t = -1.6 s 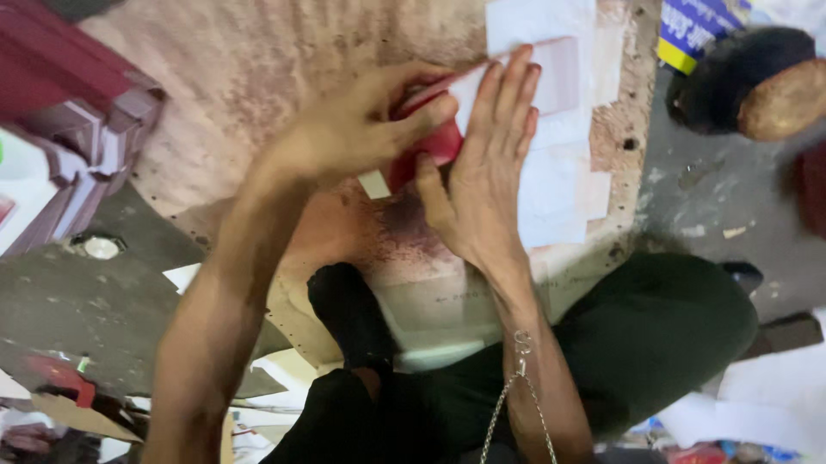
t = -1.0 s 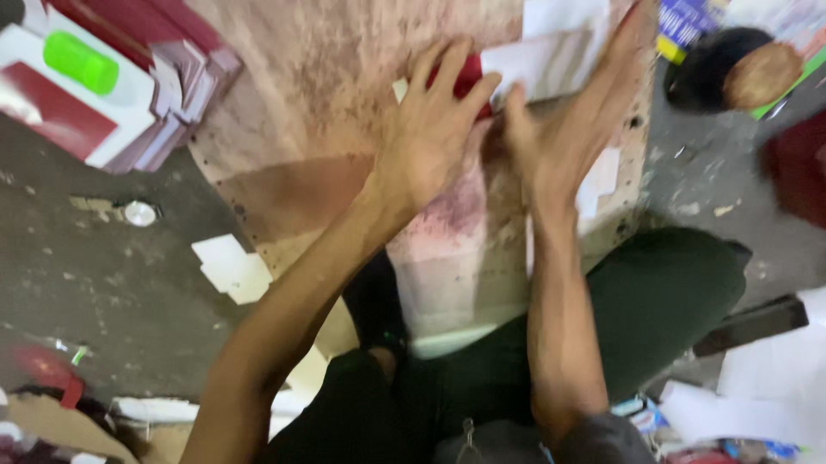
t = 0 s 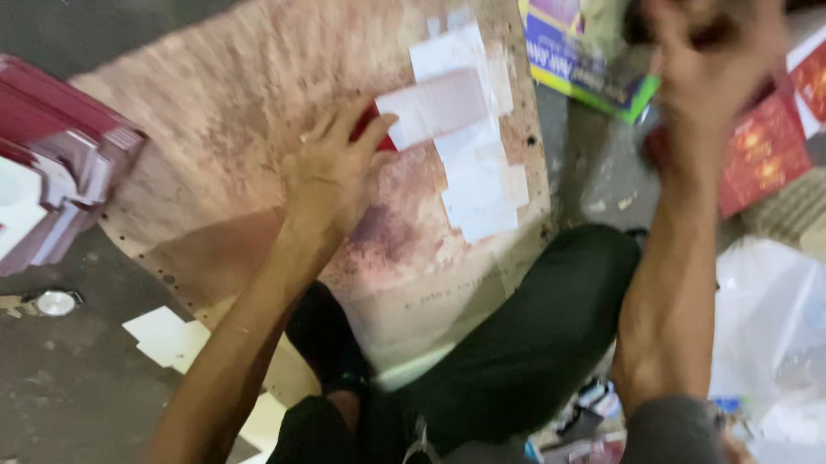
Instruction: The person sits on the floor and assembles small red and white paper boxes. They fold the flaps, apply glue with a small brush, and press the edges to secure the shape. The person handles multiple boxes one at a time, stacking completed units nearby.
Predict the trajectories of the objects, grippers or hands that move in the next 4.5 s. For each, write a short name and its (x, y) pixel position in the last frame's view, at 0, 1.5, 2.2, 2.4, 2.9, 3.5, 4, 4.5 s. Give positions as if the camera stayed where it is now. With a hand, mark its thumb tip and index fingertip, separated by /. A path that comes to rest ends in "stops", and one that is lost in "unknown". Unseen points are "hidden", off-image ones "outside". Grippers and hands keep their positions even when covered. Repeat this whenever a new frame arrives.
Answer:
black pounding weight with wooden handle: (703, 19) (497, 81) (536, 94) (493, 145) (434, 113) (497, 125) (511, 62) (464, 44)
stack of red and white box blanks: (403, 119) (395, 106) (407, 120) (396, 120) (383, 128) (382, 112) (387, 116) (372, 112)
left hand: (384, 171)/(387, 131) (402, 152)/(358, 97) (395, 163)/(345, 100) (401, 149)/(348, 82) (409, 168)/(355, 100) (394, 140)/(335, 78) (401, 145)/(355, 84) (383, 144)/(317, 74)
right hand: (672, 27)/(729, 6) (496, 104)/(509, 61) (500, 102)/(544, 54) (436, 131)/(470, 84) (425, 130)/(451, 82) (474, 121)/(477, 71) (486, 94)/(521, 42) (409, 52)/outside

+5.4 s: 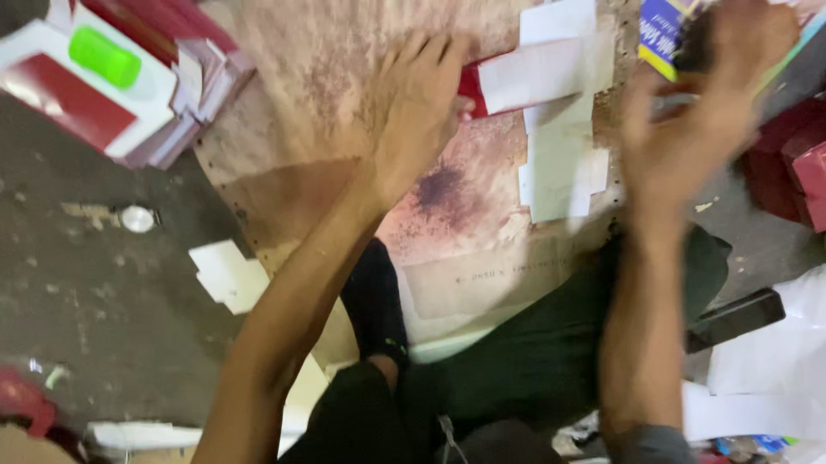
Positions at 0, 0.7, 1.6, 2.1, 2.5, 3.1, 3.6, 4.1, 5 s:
black pounding weight with wooden handle: (716, 41) (745, 51) stops
stack of red and white box blanks: (493, 85) (540, 78) (457, 220) (421, 265) (395, 237) (399, 224) (399, 229) (391, 227) (393, 224)
left hand: (470, 100)/(469, 61) (503, 88)/(533, 22) (455, 238)/(450, 193) (384, 285)/(387, 248) (362, 249)/(381, 222) (397, 275)/(391, 236) (399, 268)/(386, 226) unknown
right hand: (642, 85)/(719, 31) (530, 125)/(580, 49) (479, 237)/(487, 238) (411, 270)/(421, 272) (464, 266)/(481, 266) (425, 211)/(443, 186) (437, 199)/(444, 185) (412, 215)/(425, 188) (426, 200)/(437, 187)

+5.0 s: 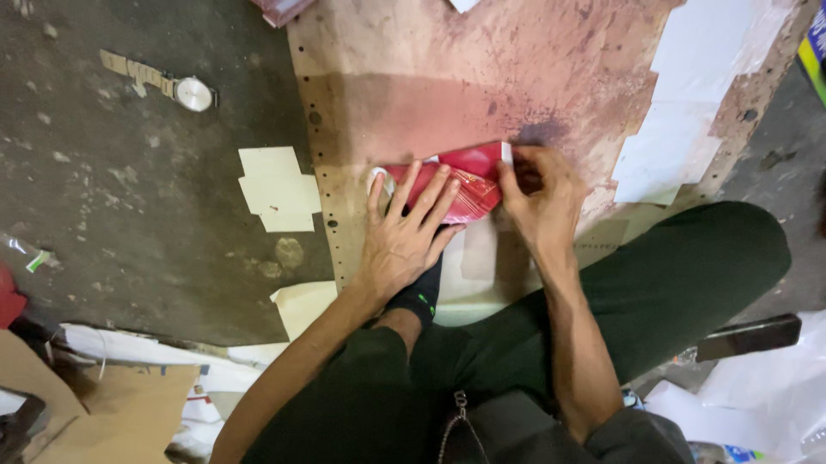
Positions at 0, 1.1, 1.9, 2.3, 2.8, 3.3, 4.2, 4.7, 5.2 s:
left hand: (456, 229)/(452, 182) (451, 229)/(449, 183) (448, 229)/(447, 184) (451, 229)/(447, 181) (448, 229)/(444, 182) (447, 235)/(438, 185) (445, 232)/(434, 185) (446, 230)/(430, 182) (445, 228)/(427, 175)
right hand: (501, 164)/(514, 152) (495, 161)/(504, 148) (478, 176)/(496, 153) (471, 179)/(494, 151) (478, 172)/(497, 148) (484, 165)/(498, 149) (479, 164)/(491, 144) (483, 169)/(489, 157) (473, 164)/(479, 149)

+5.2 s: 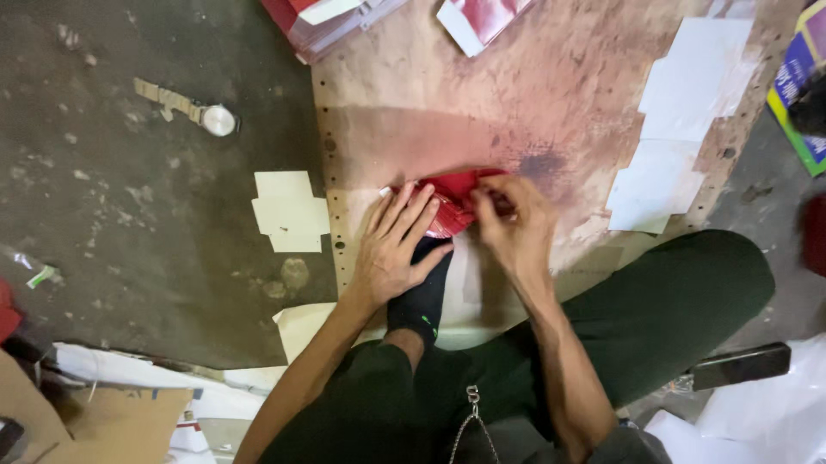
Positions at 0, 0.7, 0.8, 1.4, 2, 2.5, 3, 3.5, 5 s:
stack of red and white box blanks: (452, 200) (450, 209) (446, 181) (440, 196) (441, 188) (439, 197) (438, 200) (438, 206) (435, 193)
left hand: (450, 239)/(434, 189) (444, 241)/(431, 196) (445, 239)/(431, 195) (445, 236)/(428, 184) (437, 240)/(428, 197) (431, 234)/(416, 192) (433, 233)/(423, 192) (431, 236)/(419, 196) (428, 230)/(418, 190)
right hand: (477, 180)/(483, 166) (477, 189)/(482, 178) (462, 195)/(484, 170) (461, 182)/(471, 164) (456, 188)/(477, 165) (469, 181)/(471, 164) (468, 176)/(477, 165) (464, 177)/(476, 165) (458, 174)/(470, 164)

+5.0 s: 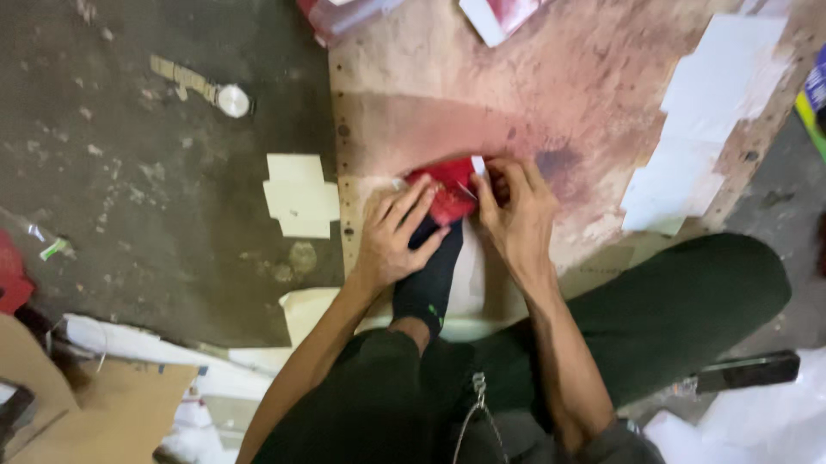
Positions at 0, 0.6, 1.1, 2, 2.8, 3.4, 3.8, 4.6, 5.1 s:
stack of red and white box blanks: (448, 188) (446, 171) (445, 185) (454, 167) (469, 171) (503, 187) (503, 210) stops
stack of red and white box blanks: (498, 17) (498, 17) (498, 17) (498, 17) (498, 17) (498, 17) (498, 17) (512, 13) (459, 254)
left hand: (439, 225)/(431, 185) (439, 226)/(424, 183) (444, 229)/(422, 182) (442, 227)/(425, 187) (445, 207)/(445, 166) (494, 250)/(502, 186) (552, 21)/outside (534, 49)/(515, 4) (477, 269)/(475, 234)
right hand: (472, 170)/(483, 160) (444, 197)/(472, 158) (472, 171)/(474, 158) (446, 187)/(476, 141) (457, 196)/(465, 170) (530, 211)/(541, 190) (589, 217)/(608, 194) (587, 239)/(602, 217) (493, 277)/(495, 264)

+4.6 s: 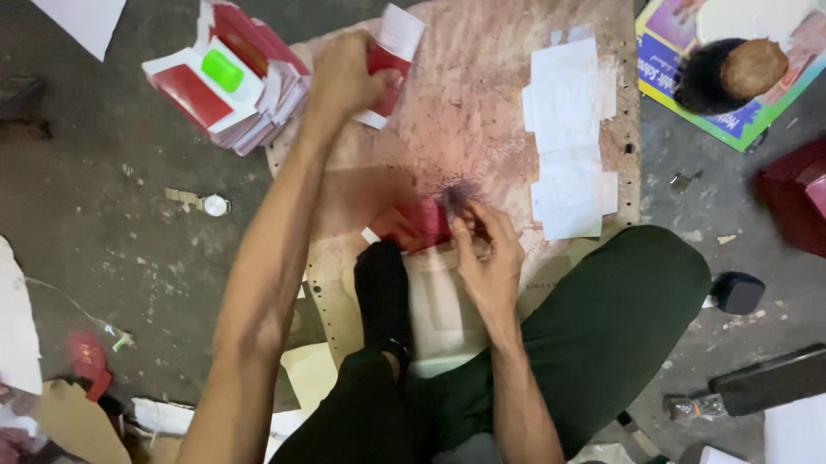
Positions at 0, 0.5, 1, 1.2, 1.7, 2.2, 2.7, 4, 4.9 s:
stack of red and white box blanks: (391, 64) (390, 256) (402, 254) (426, 224) (402, 207) (399, 206) (400, 205) (401, 201) (392, 210)
left hand: (398, 85)/(376, 59) (378, 261)/(380, 234) (370, 256)/(376, 231) (370, 236)/(379, 207) (371, 220)/(386, 190) (368, 234)/(370, 206) (380, 243)/(372, 208) (377, 243)/(363, 202) (378, 248)/(367, 213)
right hand: (461, 222)/(473, 202) (391, 266)/(393, 255) (390, 253)/(399, 254) (398, 235)/(407, 237) (413, 257)/(399, 221) (405, 197)/(411, 176) (404, 205)/(420, 184) (408, 190)/(419, 178) (382, 204)/(392, 183)

